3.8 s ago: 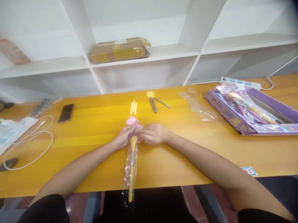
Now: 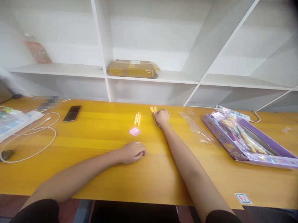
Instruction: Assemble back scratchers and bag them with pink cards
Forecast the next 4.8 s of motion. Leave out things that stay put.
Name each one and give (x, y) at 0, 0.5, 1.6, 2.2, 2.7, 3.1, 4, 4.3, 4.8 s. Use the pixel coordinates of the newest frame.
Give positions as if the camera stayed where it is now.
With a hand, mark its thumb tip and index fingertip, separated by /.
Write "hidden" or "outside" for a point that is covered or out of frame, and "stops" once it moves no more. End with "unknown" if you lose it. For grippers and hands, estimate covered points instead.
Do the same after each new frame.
telescopic metal rod with yellow claw: (157, 117) (148, 111) (146, 113) (153, 103) (144, 116) (143, 117) (143, 119) (144, 120) (141, 119)
yellow handle sleeve: (140, 120) (140, 120) (142, 120) (133, 136) (132, 139) stops
left hand: (142, 153)/(143, 157) (141, 153)/(143, 157) (141, 140)/(140, 137) (141, 139)/(132, 142) (142, 144)/(131, 143) (142, 144)/(130, 143) (140, 136)/(130, 145) stops
right hand: (156, 113)/(158, 114) (146, 107)/(144, 111) (139, 115)/(145, 118) (141, 93)/(151, 101) (140, 95)/(148, 104) (136, 97)/(145, 105) (132, 101)/(142, 110) (135, 102)/(143, 109) (135, 98)/(139, 111)

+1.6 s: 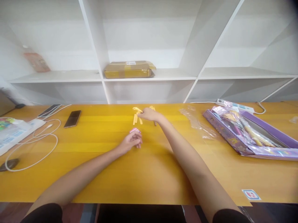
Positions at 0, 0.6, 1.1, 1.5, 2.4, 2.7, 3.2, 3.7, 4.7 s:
telescopic metal rod with yellow claw: (144, 113) (148, 103) (140, 117) (139, 118) (138, 120) (139, 121) (136, 121) stops
yellow handle sleeve: (141, 120) (133, 137) (132, 140) stops
left hand: (141, 140)/(140, 138) (141, 139)/(133, 143) (142, 144)/(131, 144) (143, 144)/(131, 145) (139, 137)/(131, 146) stops
right hand: (138, 115)/(144, 118) (136, 94)/(147, 102) (134, 97)/(144, 104) (131, 99)/(141, 106) (125, 103)/(138, 112) (127, 104)/(138, 110) (128, 101)/(135, 112) (128, 97)/(136, 109) (128, 98)/(136, 110)

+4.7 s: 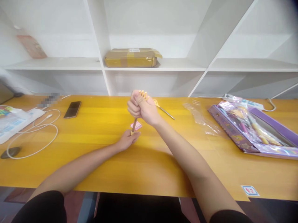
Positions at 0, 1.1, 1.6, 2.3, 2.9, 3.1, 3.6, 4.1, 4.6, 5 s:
telescopic metal rod with yellow claw: (136, 113) (136, 114) (135, 116) (131, 121) (131, 121) (131, 121) (131, 122) (135, 109) (143, 106) (150, 100)
yellow handle sleeve: (131, 134) (131, 134) (131, 135) (130, 134) (129, 134) (129, 133) (129, 133) (129, 119) (129, 107) (99, 100)
right hand: (130, 87)/(138, 102) (131, 89)/(137, 103) (127, 94)/(135, 106) (121, 103)/(130, 112) (122, 106)/(129, 116) (122, 107)/(129, 117) (123, 109)/(129, 118) (134, 102)/(134, 103) (148, 104)/(145, 105) (187, 99)/(182, 100)

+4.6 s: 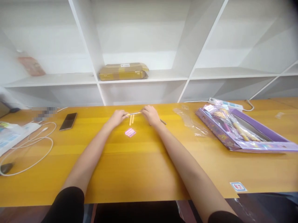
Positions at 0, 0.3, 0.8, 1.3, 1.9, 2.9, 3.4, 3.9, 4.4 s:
telescopic metal rod with yellow claw: (137, 113) (142, 108) (141, 114) (140, 112) (142, 108) (136, 105) (138, 109) (137, 110) (139, 110)
yellow handle sleeve: (124, 116) (96, 111) (101, 115) (99, 112) (101, 111) (121, 106) (123, 109) (92, 113) (97, 111)
telescopic metal rod with yellow claw: (161, 120) (161, 120) (161, 120) (161, 120) (161, 120) (161, 120) (161, 120) (163, 113) hidden
left hand: (131, 116)/(129, 117) (106, 110)/(106, 111) (103, 115)/(102, 115) (99, 111)/(97, 112) (97, 107)/(98, 111) (119, 101)/(125, 105) (122, 105)/(127, 109) (86, 106)/(92, 112) (92, 106)/(96, 111)
right hand: (141, 111)/(139, 113) (176, 105)/(172, 106) (178, 112)/(176, 112) (176, 111)/(175, 109) (179, 102)/(178, 107) (140, 102)/(134, 103) (146, 105)/(138, 107) (175, 102)/(168, 106) (182, 106)/(174, 108)

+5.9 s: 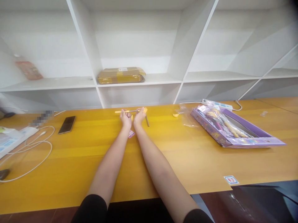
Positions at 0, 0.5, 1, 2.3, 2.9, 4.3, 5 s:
telescopic metal rod with yellow claw: (136, 111) (135, 111) (134, 108) (137, 112) (137, 112) (135, 104) (127, 100)
yellow handle sleeve: (122, 111) (121, 112) (105, 110) (96, 114) (95, 114) (121, 108) (119, 107)
left hand: (119, 108)/(124, 111) (119, 108)/(124, 111) (103, 105)/(106, 110) (93, 111)/(96, 114) (93, 110)/(96, 113) (124, 105)/(125, 106) (117, 107)/(120, 105)

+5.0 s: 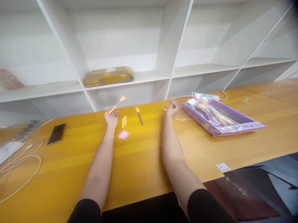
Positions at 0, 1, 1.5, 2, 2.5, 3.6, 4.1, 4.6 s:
telescopic metal rod with yellow claw: (119, 102) (116, 100) (118, 92) (135, 87) (140, 90) (141, 101) (142, 101) (142, 106)
yellow handle sleeve: (112, 110) (120, 114) (121, 108) (130, 103) (133, 104) (157, 101) (158, 101) (158, 105)
clear plastic bag: (175, 108) (165, 100) (148, 105) (142, 105) (138, 112) (119, 110) (120, 109) (122, 112)
left hand: (109, 111)/(112, 108) (120, 114)/(120, 110) (126, 102)/(128, 104) (140, 108)/(138, 110) (139, 111)/(136, 113) (124, 103)/(123, 105) (126, 105)/(123, 109) (128, 108)/(126, 112)
right hand: (170, 104)/(172, 105) (165, 96)/(164, 97) (156, 76)/(149, 94) (148, 81)/(140, 93) (134, 94)/(136, 99) (144, 103)/(144, 107) (142, 102)/(145, 107) (143, 106)/(145, 112)

